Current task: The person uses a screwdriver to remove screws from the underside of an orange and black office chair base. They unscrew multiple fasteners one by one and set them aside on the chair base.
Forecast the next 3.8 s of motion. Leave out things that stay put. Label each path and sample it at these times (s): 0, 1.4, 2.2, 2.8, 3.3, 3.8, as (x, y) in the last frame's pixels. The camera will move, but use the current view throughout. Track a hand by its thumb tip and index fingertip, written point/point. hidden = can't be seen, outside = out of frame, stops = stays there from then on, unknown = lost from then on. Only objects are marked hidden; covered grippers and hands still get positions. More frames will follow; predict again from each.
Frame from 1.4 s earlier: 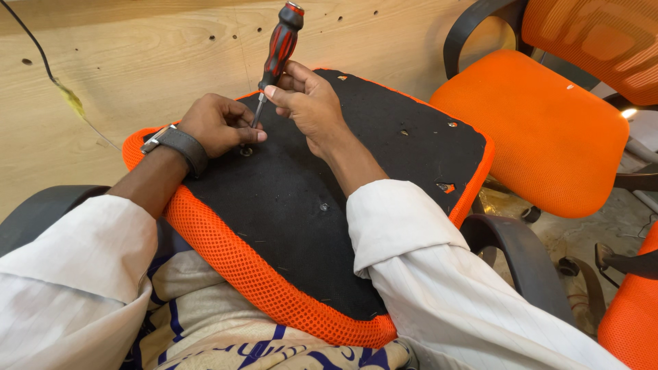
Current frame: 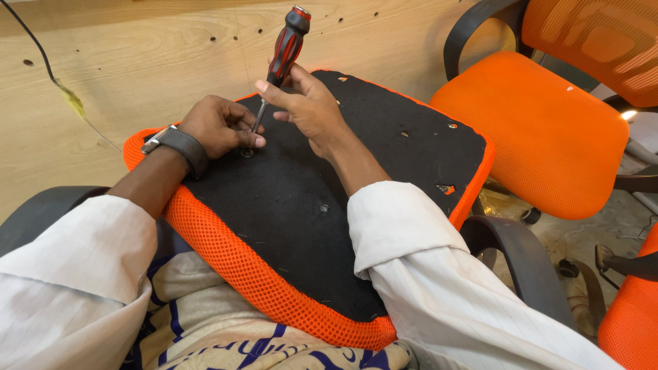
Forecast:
right hand: (264, 87)/(268, 77) (256, 91)/(263, 73) (257, 86)/(253, 79) (264, 88)/(261, 74) (257, 90)/(264, 78) (249, 94)/(264, 88)

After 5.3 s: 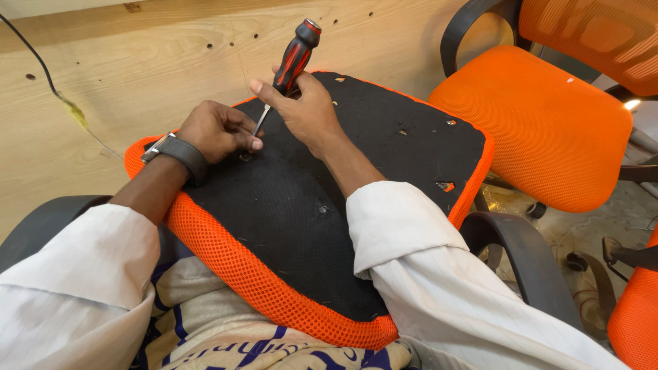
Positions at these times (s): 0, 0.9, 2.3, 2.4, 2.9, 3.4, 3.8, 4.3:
red and black screwdriver: (285, 80) (265, 69) (267, 72) (266, 70) (261, 70) (250, 68) (253, 70) (261, 70)
right hand: (256, 85)/(275, 73) (255, 95)/(255, 76) (245, 95)/(259, 83) (247, 93)/(255, 79) (250, 88)/(254, 83) (236, 83)/(256, 76) (239, 80)/(258, 83) (244, 84)/(258, 96)

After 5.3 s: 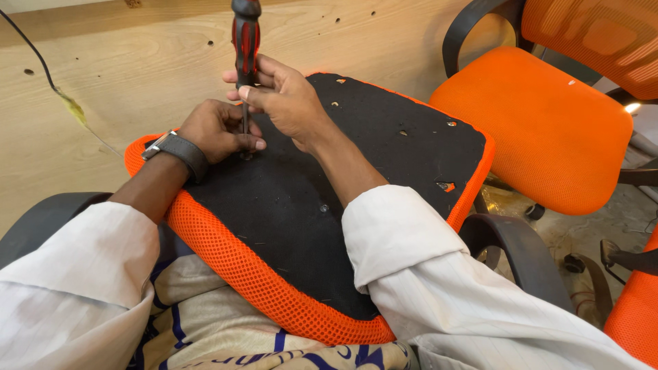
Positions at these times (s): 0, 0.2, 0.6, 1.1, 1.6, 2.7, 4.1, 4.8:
red and black screwdriver: (246, 67) (244, 68) (247, 68) (269, 72) (263, 68) stops
right hand: (244, 93)/(236, 62) (240, 87)/(237, 67) (237, 94)/(239, 72) (250, 86)/(260, 84) (243, 88)/(257, 85) (247, 84)/(259, 83) (250, 81)/(255, 69) (243, 85)/(254, 83)

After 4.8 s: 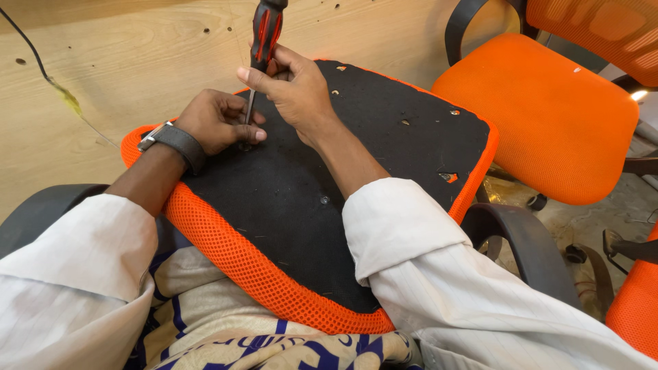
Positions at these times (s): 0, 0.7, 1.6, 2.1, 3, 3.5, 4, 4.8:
left hand: (260, 136)/(259, 124) (259, 131)/(258, 121) (261, 134)/(258, 128) (252, 127)/(259, 119) (258, 141)/(254, 131) (254, 143)/(254, 128) (259, 135)/(256, 125) (259, 119)/(255, 126)
right hand: (240, 73)/(252, 71) (251, 70)/(254, 43) (245, 71)/(248, 42) (243, 66)/(248, 43) (244, 73)/(258, 78) (241, 72)/(254, 55) (258, 73)/(260, 38) (236, 79)/(240, 68)

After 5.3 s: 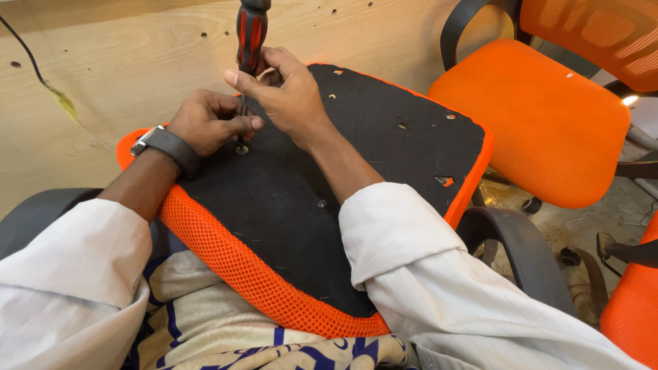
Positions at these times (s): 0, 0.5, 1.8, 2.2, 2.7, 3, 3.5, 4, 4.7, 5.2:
left hand: (258, 124)/(253, 127) (256, 127)/(254, 124) (248, 124)/(255, 109) (251, 128)/(256, 112) (255, 130)/(254, 118) (255, 126)/(256, 120) (255, 132)/(259, 123) (243, 142)/(264, 124) (245, 141)/(261, 125) (253, 139)/(248, 132)
right hand: (233, 78)/(242, 69) (237, 74)/(248, 62) (240, 69)/(251, 63) (235, 72)/(235, 45) (240, 68)/(247, 49) (241, 70)/(248, 38) (234, 67)/(244, 70) (240, 73)/(251, 43) (231, 78)/(240, 46) (238, 72)/(247, 47)

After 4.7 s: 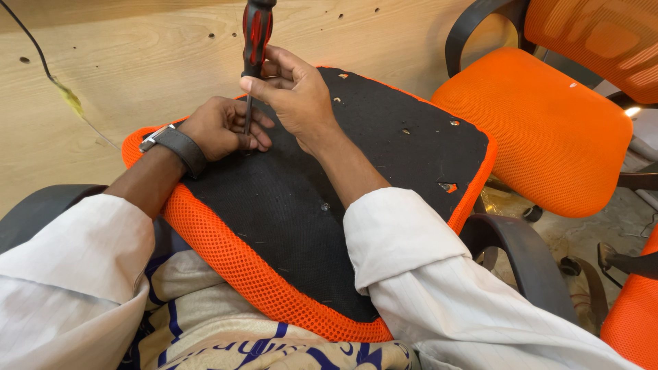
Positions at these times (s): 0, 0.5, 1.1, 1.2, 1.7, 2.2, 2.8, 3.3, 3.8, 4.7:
red and black screwdriver: (253, 64) (261, 62) (266, 62) (266, 62) (257, 61) (253, 59) (256, 63) (256, 65) (263, 64) (230, 60)
left hand: (252, 142)/(268, 127) (260, 141)/(256, 134) (254, 154)/(251, 139) (256, 155)/(250, 139) (251, 144)/(256, 128) (259, 129)/(260, 127) (265, 129)/(256, 137) (265, 132)/(257, 136) (265, 139)/(258, 139) (251, 144)/(255, 135)
right hand: (242, 81)/(252, 49) (250, 75)/(259, 50) (252, 71)/(262, 51) (253, 73)/(259, 59) (245, 76)/(258, 44) (250, 76)/(257, 45) (254, 79)/(251, 46) (252, 77)/(257, 44) (248, 77)/(253, 62) (225, 74)/(232, 32)

